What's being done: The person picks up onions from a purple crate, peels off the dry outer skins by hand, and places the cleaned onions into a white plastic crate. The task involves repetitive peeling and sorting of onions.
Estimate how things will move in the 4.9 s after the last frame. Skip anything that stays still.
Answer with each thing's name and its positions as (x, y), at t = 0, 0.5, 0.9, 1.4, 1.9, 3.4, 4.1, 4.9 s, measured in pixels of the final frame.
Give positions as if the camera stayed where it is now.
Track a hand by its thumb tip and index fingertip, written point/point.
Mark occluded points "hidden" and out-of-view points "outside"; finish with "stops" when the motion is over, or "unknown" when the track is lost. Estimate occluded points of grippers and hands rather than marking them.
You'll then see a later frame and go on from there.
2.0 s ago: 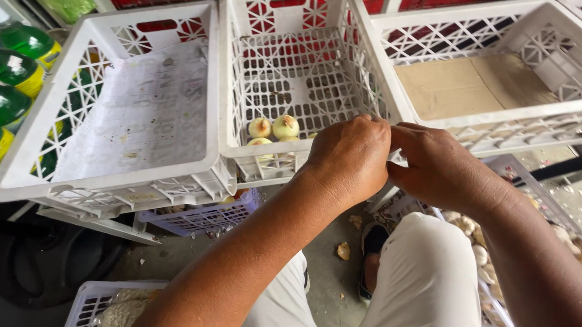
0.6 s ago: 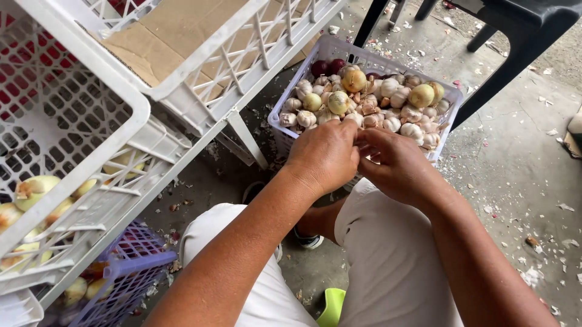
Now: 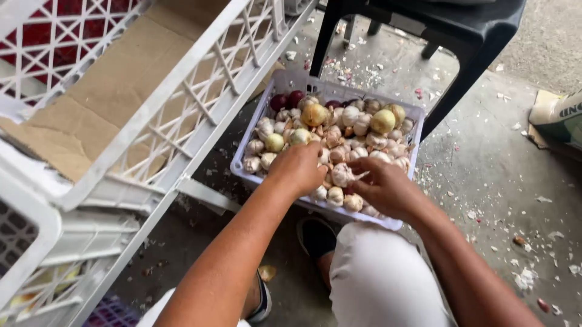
golden-brown onion: (314, 114) (313, 107) (314, 113) (315, 112) (325, 132) (279, 211) (271, 209) (179, 244)
pale yellow onion: (383, 122) (382, 124) (380, 123) (381, 125) (379, 135) (318, 202) (311, 198) (232, 225)
left hand: (324, 170)/(317, 153) (327, 131)/(317, 105) (324, 129)/(321, 104) (328, 126)/(319, 103) (322, 113)/(333, 111) (283, 217)/(287, 205) (281, 239)/(266, 201) (110, 263)/(155, 241)
right hand: (350, 179)/(349, 162) (378, 128)/(385, 114) (376, 123)/(384, 104) (378, 130)/(385, 107) (366, 132)/(373, 123) (296, 243)/(305, 201) (289, 236)/(288, 195) (194, 275)/(182, 239)

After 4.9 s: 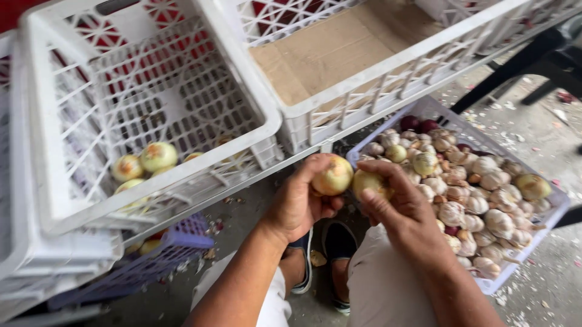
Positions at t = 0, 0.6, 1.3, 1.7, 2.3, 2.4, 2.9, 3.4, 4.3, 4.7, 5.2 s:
golden-brown onion: (332, 175) (265, 179) (156, 113) (180, 128) (181, 142) (181, 143) (184, 142) (178, 132) (180, 148) stops
pale yellow onion: (371, 183) (320, 178) (188, 105) (207, 127) (208, 130) (208, 131) (208, 128) (207, 128) (208, 134) stops
left hand: (321, 156)/(338, 160) (275, 181)/(272, 168) (163, 132)/(154, 101) (184, 136)/(171, 121) (176, 138)/(176, 131) (177, 138)/(176, 131) (179, 146)/(171, 118) (180, 145)/(168, 116) (178, 124)/(176, 139) (153, 153)/(158, 149) (154, 155)/(160, 151)
right hand: (364, 196)/(359, 169) (296, 197)/(307, 161) (173, 120)/(162, 85) (200, 146)/(201, 118) (205, 144)/(198, 121) (204, 143)/(197, 121) (206, 144)/(197, 115) (201, 139)/(198, 110) (201, 149)/(196, 119) (202, 148)/(192, 123) (202, 146)/(198, 123)

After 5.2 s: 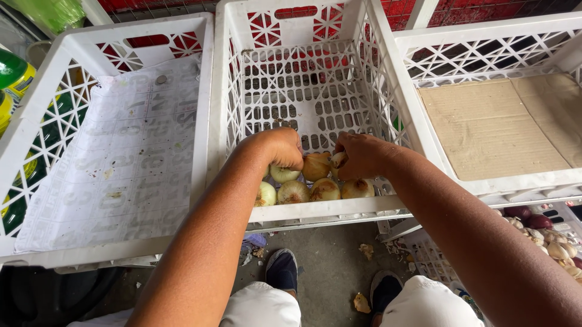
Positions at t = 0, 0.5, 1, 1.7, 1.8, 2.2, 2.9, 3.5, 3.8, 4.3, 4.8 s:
small pale onion with dark tip: hidden hidden hidden hidden hidden hidden (537, 261) (537, 261) (537, 261) (537, 261) (555, 269)
left hand: (294, 169)/(296, 164) (303, 165)/(300, 155) (314, 160)/(308, 151) (334, 185)/(326, 167) (345, 192)/(337, 170) (426, 237)/(415, 206) outside outside outside outside outside
right hand: (343, 180)/(341, 152) (339, 184)/(334, 149) (337, 178)/(333, 141) (346, 193)/(341, 157) (357, 204)/(350, 162) (445, 257)/(437, 205) outside outside outside outside outside

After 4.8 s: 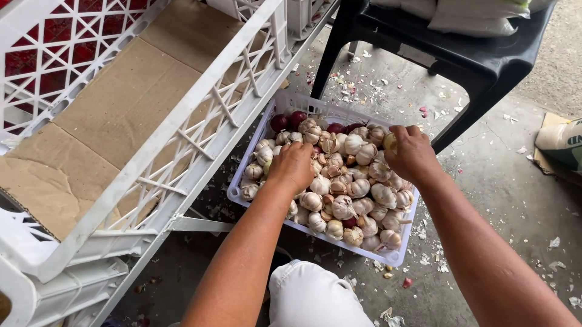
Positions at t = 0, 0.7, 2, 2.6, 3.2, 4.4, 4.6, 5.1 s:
small pale onion with dark tip: (297, 174) (309, 173) (269, 230) (183, 262) outside outside outside outside
yellow-green streaked onion: (391, 143) (395, 146) (292, 242) (169, 303) outside outside outside outside
left hand: (309, 169)/(311, 155) (312, 185)/(313, 159) (277, 266)/(268, 219) (181, 305)/(167, 261) outside outside outside outside
right hand: (388, 153)/(391, 128) (390, 156)/(398, 132) (300, 285)/(279, 217) outside/(135, 271) outside outside outside outside

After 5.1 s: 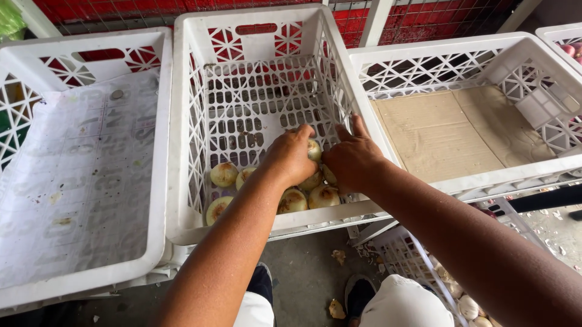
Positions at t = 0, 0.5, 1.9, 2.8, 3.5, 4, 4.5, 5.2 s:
small pale onion with dark tip: (313, 150) (355, 180) (339, 161) (340, 180) (335, 168) stops
yellow-green streaked onion: (331, 174) hidden (352, 193) stops
left hand: (308, 166)/(312, 134) (361, 201)/(354, 165) (331, 176)/(338, 147) (231, 180)/(230, 172) (239, 177)/(239, 166) (322, 162)/(321, 157) (492, 218)/(479, 209) outside
right hand: (345, 191)/(339, 167) (374, 136)/(353, 111) (362, 187)/(360, 182) (335, 177)/(327, 167) (325, 176)/(317, 157) (350, 181)/(342, 157) (494, 235)/(477, 218) outside

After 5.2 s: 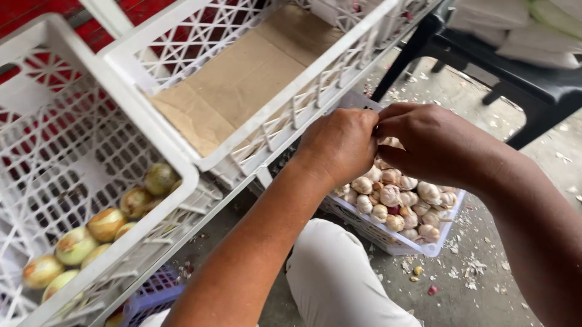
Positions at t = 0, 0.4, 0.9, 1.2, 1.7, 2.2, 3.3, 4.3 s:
small pale green onion: hidden hidden hidden (345, 144) (349, 145) (355, 174) (288, 191) outside
left hand: (371, 136)/(371, 132) (413, 133)/(407, 128) (361, 138)/(358, 130) (339, 151)/(344, 137) (353, 154)/(348, 137) (365, 182)/(357, 178) (298, 196)/(290, 181) outside
right hand: (381, 156)/(369, 143) (416, 145)/(407, 135) (441, 124)/(439, 124) (439, 141)/(437, 141) (421, 153)/(419, 151) (358, 195)/(357, 162) (285, 216)/(277, 176) outside

